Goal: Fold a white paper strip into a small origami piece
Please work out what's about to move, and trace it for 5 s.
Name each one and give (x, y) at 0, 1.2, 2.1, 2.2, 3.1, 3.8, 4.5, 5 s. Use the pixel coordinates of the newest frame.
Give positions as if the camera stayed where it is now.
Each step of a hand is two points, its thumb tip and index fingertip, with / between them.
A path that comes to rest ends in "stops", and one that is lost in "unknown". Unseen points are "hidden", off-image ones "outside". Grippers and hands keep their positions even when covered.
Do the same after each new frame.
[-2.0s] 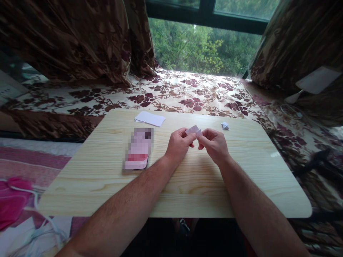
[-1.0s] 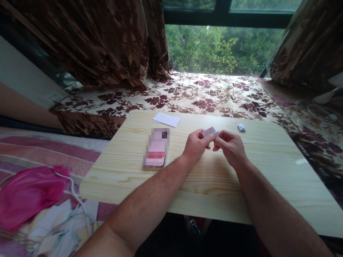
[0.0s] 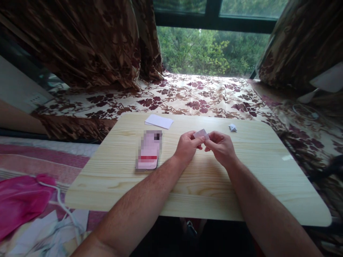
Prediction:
partly folded white origami paper: (200, 134) (203, 133) (204, 134) (205, 135) (205, 133) (204, 134) (205, 135) (208, 137)
left hand: (207, 138)/(204, 140) (205, 136)/(204, 138) (206, 137)/(202, 140) (205, 135)/(202, 138) (203, 133)/(200, 134) (202, 134)/(200, 129) (202, 131)/(201, 130) (207, 138)/(204, 143)
right hand: (202, 140)/(206, 143) (202, 138)/(206, 142) (204, 141)/(205, 142) (204, 141)/(206, 142) (205, 136)/(206, 140) (205, 135)/(208, 141) (206, 137)/(210, 143) (210, 131)/(211, 136)

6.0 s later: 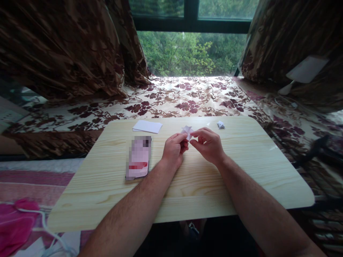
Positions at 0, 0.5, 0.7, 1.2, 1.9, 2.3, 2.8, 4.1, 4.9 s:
left hand: (188, 134)/(186, 138) (189, 136)/(187, 137) (191, 137)/(188, 138) (194, 137)/(191, 136) (192, 135)/(190, 136) (193, 135)/(191, 139) (195, 136)/(193, 139) stops

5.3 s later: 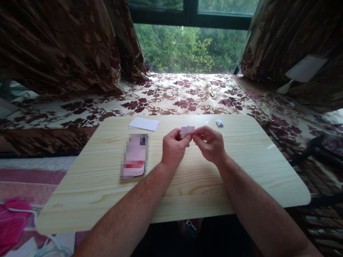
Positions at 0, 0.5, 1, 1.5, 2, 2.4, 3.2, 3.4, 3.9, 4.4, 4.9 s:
partly folded white origami paper: (187, 131) (190, 133) (192, 132) (193, 133) (194, 134) (194, 135) (195, 137) (194, 136) (191, 137) (185, 132) (187, 131)
left hand: (192, 135)/(190, 135) (196, 136)/(193, 139) (196, 137)/(191, 141) (196, 139)/(191, 142) (198, 141)/(192, 143) (197, 142)/(192, 143) (197, 144)/(192, 146) (197, 144)/(193, 145) (197, 146)/(195, 145) (194, 135)/(188, 138) (194, 136)/(190, 140)
right hand: (193, 136)/(193, 136) (194, 135)/(195, 129) (193, 137)/(196, 135) (195, 138)/(200, 139) (196, 139)/(197, 140) (196, 140)/(196, 141) (197, 141)/(196, 142) (197, 141)/(196, 142) (194, 141)/(195, 142) (189, 139)/(194, 137) (193, 135)/(195, 136)

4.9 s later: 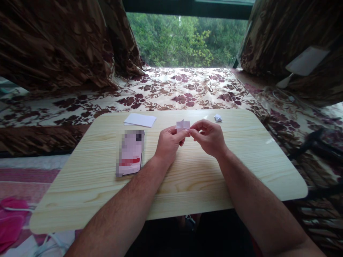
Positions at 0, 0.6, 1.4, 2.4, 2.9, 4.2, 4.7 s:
left hand: (191, 131)/(187, 136) (194, 130)/(191, 129) (193, 130)/(191, 131) (193, 131)/(190, 129) (191, 130)/(190, 131) stops

